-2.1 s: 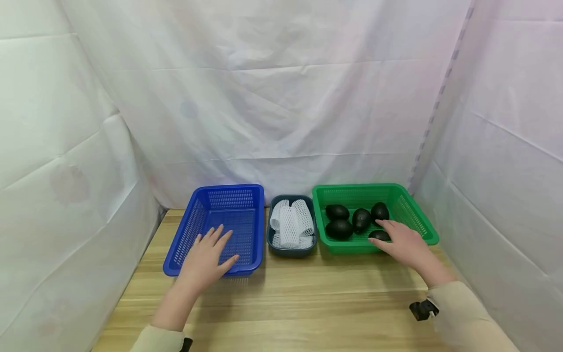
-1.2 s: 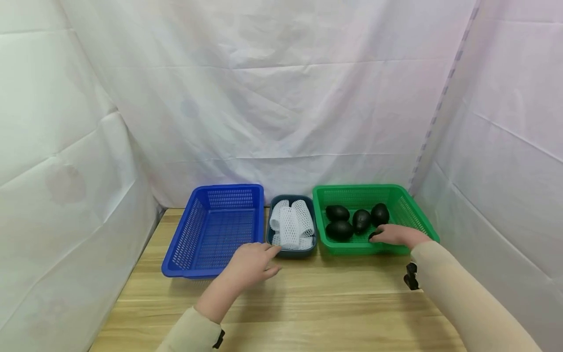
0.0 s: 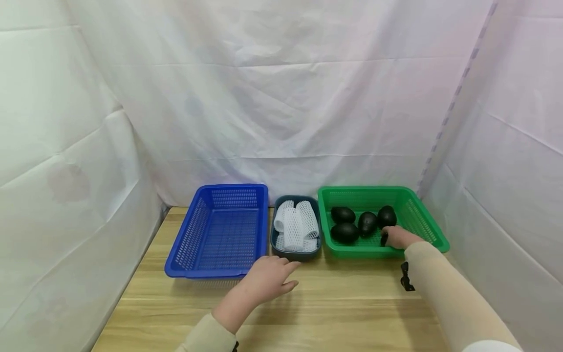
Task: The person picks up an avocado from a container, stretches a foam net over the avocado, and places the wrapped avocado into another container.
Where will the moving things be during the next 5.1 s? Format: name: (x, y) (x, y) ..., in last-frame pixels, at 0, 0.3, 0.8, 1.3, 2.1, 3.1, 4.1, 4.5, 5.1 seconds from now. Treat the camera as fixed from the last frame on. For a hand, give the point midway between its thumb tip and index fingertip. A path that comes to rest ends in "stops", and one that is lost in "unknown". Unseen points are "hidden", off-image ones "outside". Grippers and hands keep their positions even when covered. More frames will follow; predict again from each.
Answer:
dark avocado: (385, 238) (385, 237) (383, 232) (373, 229) (330, 255) (308, 274) (308, 273) (308, 273) (304, 270)
right hand: (386, 241) (386, 240) (382, 231) (369, 226) (332, 250) (320, 272) stops

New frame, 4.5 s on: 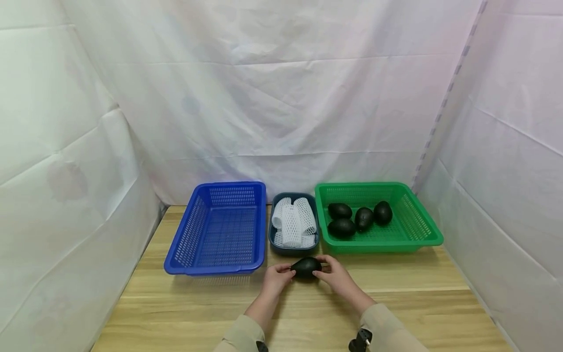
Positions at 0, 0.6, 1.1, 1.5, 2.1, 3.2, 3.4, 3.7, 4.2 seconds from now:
white foam net sleeve: (291, 225) (291, 225) (291, 225) (291, 225) (291, 225) (297, 232) (293, 240) (296, 241) (291, 250)
left hand: (294, 271) (289, 271) (294, 273) (293, 267) (282, 259) (277, 252) (278, 254) (281, 255) (286, 258)
right hand: (314, 267) (315, 267) (312, 264) (307, 259) (295, 254) (304, 237) (309, 236) (311, 238) (304, 246)

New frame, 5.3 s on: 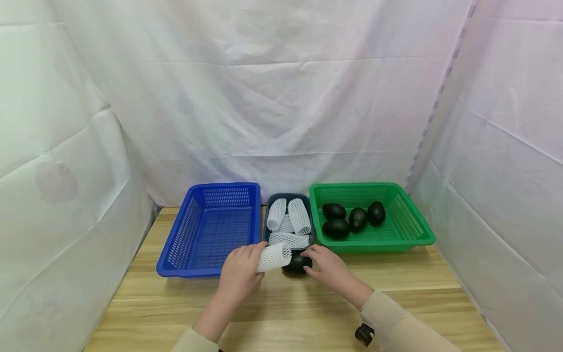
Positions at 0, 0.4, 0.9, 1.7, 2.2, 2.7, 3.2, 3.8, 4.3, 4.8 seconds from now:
dark avocado: (297, 265) (298, 264) (297, 264) (299, 266) (302, 255) (298, 253) (295, 256) (290, 257) (286, 257) (284, 259)
left hand: (262, 257) (260, 258) (260, 258) (256, 257) (252, 258) (256, 257) (261, 257) (271, 259) (270, 259) (278, 256)
right hand: (303, 264) (303, 266) (299, 267) (301, 268) (306, 258) (300, 256) (292, 258) (288, 259) stops

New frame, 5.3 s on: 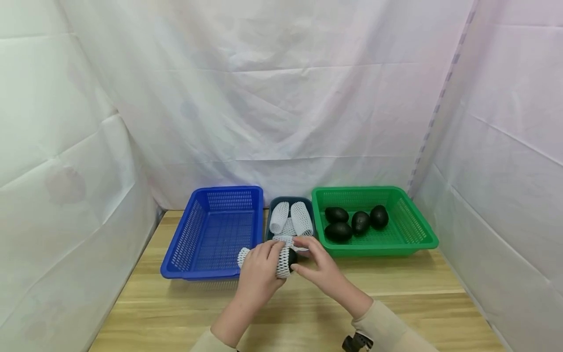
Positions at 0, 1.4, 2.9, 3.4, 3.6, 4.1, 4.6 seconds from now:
dark avocado: (287, 260) (293, 249) (277, 243) (281, 242) (279, 244) (260, 250) (238, 242)
white foam net sleeve: (275, 260) (280, 247) (274, 242) (280, 240) (278, 241) (260, 249) (238, 241)
left hand: (284, 260) (269, 246) (276, 245) (269, 246) (265, 245) (253, 250) (233, 242)
right hand: (290, 256) (297, 250) (296, 254) (293, 251) (291, 251) (273, 256) (255, 269)

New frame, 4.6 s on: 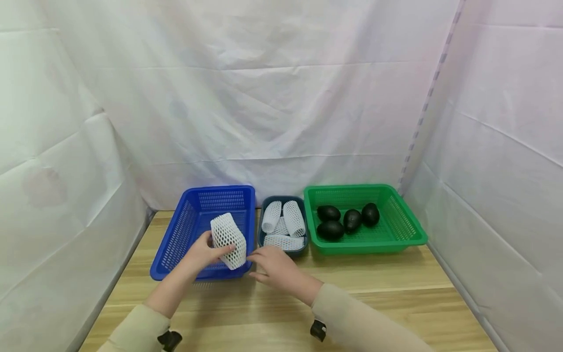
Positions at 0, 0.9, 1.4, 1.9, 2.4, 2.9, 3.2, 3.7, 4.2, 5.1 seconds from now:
dark avocado: (230, 242) (232, 246) (234, 251) (235, 251) (234, 251) (227, 251) (210, 249) stops
white foam net sleeve: (229, 241) (232, 245) (235, 250) (236, 250) (234, 251) (227, 252) (209, 249) stops
left hand: (225, 242) (229, 250) (232, 258) (229, 254) (225, 247) (228, 237) (238, 228) (268, 231) (290, 242) (298, 246)
right hand: (247, 269) (244, 275) (245, 275) (244, 274) (246, 275) (273, 249) (296, 232) (322, 224) (331, 225) (328, 231)

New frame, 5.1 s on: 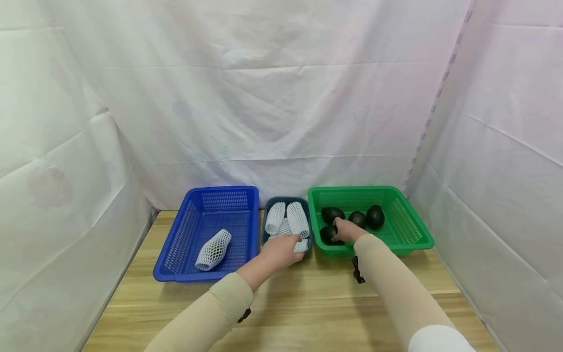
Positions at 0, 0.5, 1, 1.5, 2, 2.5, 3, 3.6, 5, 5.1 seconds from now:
dark avocado: (331, 235) (336, 231) (333, 229) (313, 255) (304, 265) (299, 272) stops
left hand: (302, 248) (302, 252) (302, 257) (294, 259) (287, 266) (284, 275) stops
right hand: (333, 234) (337, 229) (335, 228) (317, 254) (309, 265) (307, 272) (306, 271) stops

